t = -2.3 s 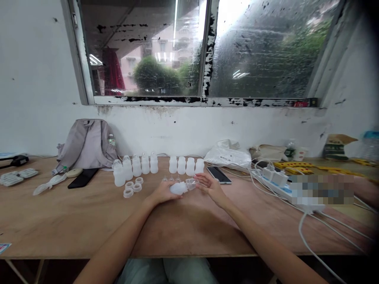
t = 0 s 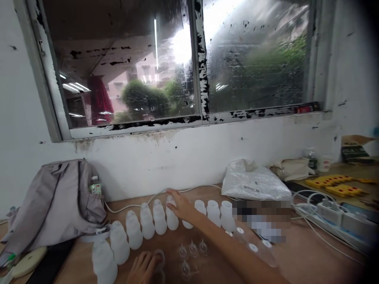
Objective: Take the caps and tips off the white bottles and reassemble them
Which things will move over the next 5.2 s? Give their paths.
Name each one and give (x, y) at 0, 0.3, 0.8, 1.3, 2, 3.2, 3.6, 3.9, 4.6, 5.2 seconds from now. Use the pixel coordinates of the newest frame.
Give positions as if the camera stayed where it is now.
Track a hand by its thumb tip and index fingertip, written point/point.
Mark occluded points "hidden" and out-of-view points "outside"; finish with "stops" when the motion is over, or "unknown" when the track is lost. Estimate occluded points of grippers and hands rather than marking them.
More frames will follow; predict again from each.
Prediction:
white plastic baby bottle: (188, 222) (188, 222) (188, 222) (188, 222) (188, 222) (188, 222) (188, 222) (188, 222) (186, 218) (213, 270)
white screw collar ring: outside outside (169, 279) (185, 275) outside outside outside outside (181, 266) (180, 269)
clear silicone nipple tip: (185, 270) (185, 270) (185, 270) (189, 273) (194, 277) (200, 280) (200, 282) (199, 277) (173, 259) (172, 260)
left hand: outside/(163, 261) (171, 283)/(166, 257) (171, 283)/(170, 280) outside/(187, 266) outside/(184, 272) (195, 283)/(198, 280) outside/(203, 282) outside/(198, 271) (175, 254)/(174, 248) (172, 255)/(173, 252)
right hand: (170, 203)/(167, 192) (192, 218)/(185, 212) outside/(185, 264) outside/(190, 280) (203, 283)/(191, 275) (202, 277)/(201, 279) (205, 277)/(202, 274) (205, 272)/(197, 258) (188, 217)/(185, 210) (208, 262)/(207, 239)

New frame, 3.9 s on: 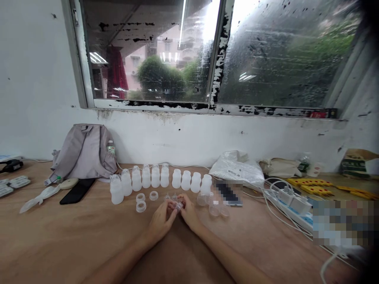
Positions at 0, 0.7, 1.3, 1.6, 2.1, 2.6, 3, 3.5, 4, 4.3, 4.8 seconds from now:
white plastic baby bottle: (176, 179) (175, 179) (184, 204) (175, 201) (176, 203) (178, 203) (177, 204) (182, 211) (176, 206) (178, 212) (177, 211)
white screw collar ring: (177, 207) (166, 196) (164, 195) (166, 197) (168, 200) stops
clear silicone nipple tip: (175, 206) (161, 196) (160, 195) (161, 196) hidden hidden hidden (166, 194) stops
left hand: (174, 210)/(175, 203) (163, 193)/(163, 193) (160, 192)/(162, 193) (164, 193)/(164, 194) (166, 193)/(164, 201) (164, 196)/(164, 191) (167, 197)/(166, 194) (168, 199)/(169, 191) (168, 196)/(171, 197) (168, 197)/(171, 198) (167, 195)/(170, 193)
right hand: (180, 207)/(177, 199) (177, 178)/(176, 174) (182, 198)/(185, 188) (176, 209)/(175, 195) (182, 209)/(174, 194) (179, 209)/(177, 197) (178, 211)/(177, 196) (179, 202)/(173, 208) (174, 211)/(175, 199) (175, 206)/(173, 209) (176, 202)/(172, 206)

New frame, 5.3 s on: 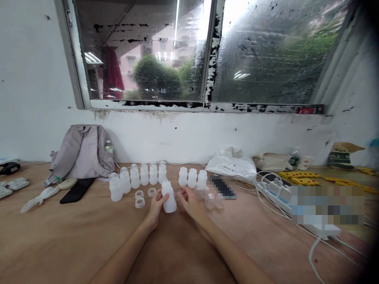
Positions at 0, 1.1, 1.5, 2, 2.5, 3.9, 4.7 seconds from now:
white plastic baby bottle: (169, 200) (172, 203) (173, 203) (172, 203) (170, 200) (170, 176) (170, 176)
clear dome bottle cap: (198, 194) (186, 187) (184, 191) (180, 191) (178, 185) (171, 167) (171, 167)
white screw collar ring: (166, 186) (179, 193) (180, 193) (178, 194) (175, 190) hidden hidden
white screw collar ring: (152, 192) (152, 192) (152, 192) (152, 192) (152, 192) (173, 209) (172, 206)
clear silicone nipple tip: (166, 181) (182, 189) hidden hidden hidden hidden hidden
left hand: (168, 194)/(167, 189) (174, 199)/(172, 195) (175, 200)/(174, 196) (175, 201)/(173, 198) (172, 197)/(170, 193) (176, 214)/(176, 203) (175, 211)/(173, 202)
right hand: (180, 193)/(179, 188) (192, 186)/(192, 178) (189, 187)/(188, 182) (184, 189)/(183, 184) (181, 187)/(179, 178) (181, 196)/(179, 193) (183, 203)/(176, 194)

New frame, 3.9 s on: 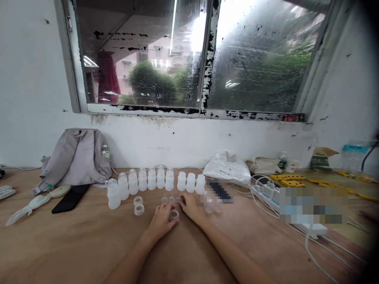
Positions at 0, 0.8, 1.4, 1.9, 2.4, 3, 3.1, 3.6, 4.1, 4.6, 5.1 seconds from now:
white plastic baby bottle: (182, 181) (182, 181) (182, 181) (182, 181) (182, 181) (182, 182) (181, 181) (189, 199) (181, 199) (177, 202) (178, 201)
white screw collar ring: (174, 215) (172, 212) (172, 208) (173, 204) (176, 204) (162, 197) (163, 197) (164, 198) stops
clear silicone nipple tip: (179, 200) (176, 206) (172, 205) (172, 203) (172, 203) (159, 197) (158, 197) (160, 198) (162, 199) stops
left hand: (177, 220)/(176, 209) (176, 217)/(173, 207) (168, 202)/(170, 203) (171, 210)/(175, 204) (173, 203)/(172, 202) (159, 195)/(157, 195) (159, 195)/(157, 193) (161, 196)/(161, 195) (163, 197)/(163, 197) (162, 196)/(162, 197) (164, 199)/(162, 191)
right hand: (180, 201)/(178, 198) (183, 208)/(176, 199) (175, 209)/(171, 206) (177, 206)/(174, 203) (179, 205)/(174, 200) (183, 184)/(183, 176) (183, 180)/(183, 174) (185, 189)/(187, 188) (179, 204)/(183, 189) (178, 209)/(175, 195) (179, 208)/(175, 195)

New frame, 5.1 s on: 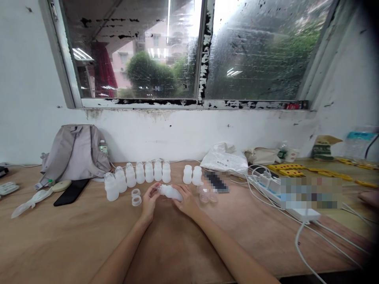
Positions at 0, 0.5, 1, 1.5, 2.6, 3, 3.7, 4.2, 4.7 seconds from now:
white plastic baby bottle: (172, 192) (171, 195) (171, 199) (172, 201) (160, 198) (161, 199) (169, 204) stops
clear dome bottle cap: (204, 197) (204, 197) (204, 197) (204, 197) (203, 195) (191, 192) (180, 188) (178, 190) (178, 190)
white screw collar ring: (163, 189) (162, 193) (162, 192) (162, 192) (162, 184) (164, 186) (175, 194) stops
clear silicone nipple tip: (159, 189) (157, 192) (158, 189) (158, 189) (162, 179) (165, 181) (178, 190) hidden hidden
left hand: (160, 191)/(158, 184) (159, 191)/(154, 184) (161, 191)/(159, 183) (162, 192)/(159, 183) (157, 187)/(161, 186) (161, 189)/(166, 190) (175, 203)/(174, 196) stops
right hand: (175, 199)/(171, 186) (175, 200)/(170, 188) (170, 202)/(170, 194) (172, 197)/(170, 200) (200, 186)/(201, 185) (193, 187)/(195, 187) (185, 183)/(183, 181) (183, 184)/(180, 183) (182, 184)/(181, 186)

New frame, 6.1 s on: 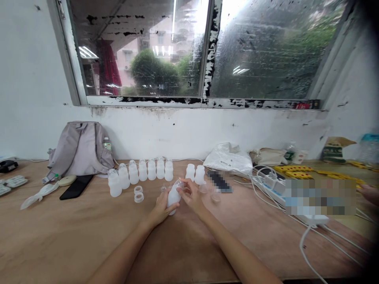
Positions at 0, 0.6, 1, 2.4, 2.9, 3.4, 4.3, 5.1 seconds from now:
white plastic baby bottle: (174, 199) (173, 195) (181, 189) (178, 171) stops
clear dome bottle cap: (179, 185) (173, 184) (181, 178) (178, 162) stops
white screw collar ring: (139, 197) (139, 197) (139, 197) (139, 197) (139, 197) (139, 197) (159, 197) (166, 195)
left hand: (178, 204)/(173, 189) (175, 207)/(171, 194) (176, 208)/(169, 190) (161, 195)/(155, 188) (162, 196)/(155, 188) (163, 196)/(157, 189) (164, 198)/(159, 193) (170, 199)/(166, 187)
right hand: (179, 188)/(179, 181) (171, 203)/(176, 180) (177, 193)/(181, 186) (172, 178)/(178, 173) (172, 177)/(178, 173) (176, 182)/(180, 174) (192, 182)/(189, 179) (175, 196)/(170, 189)

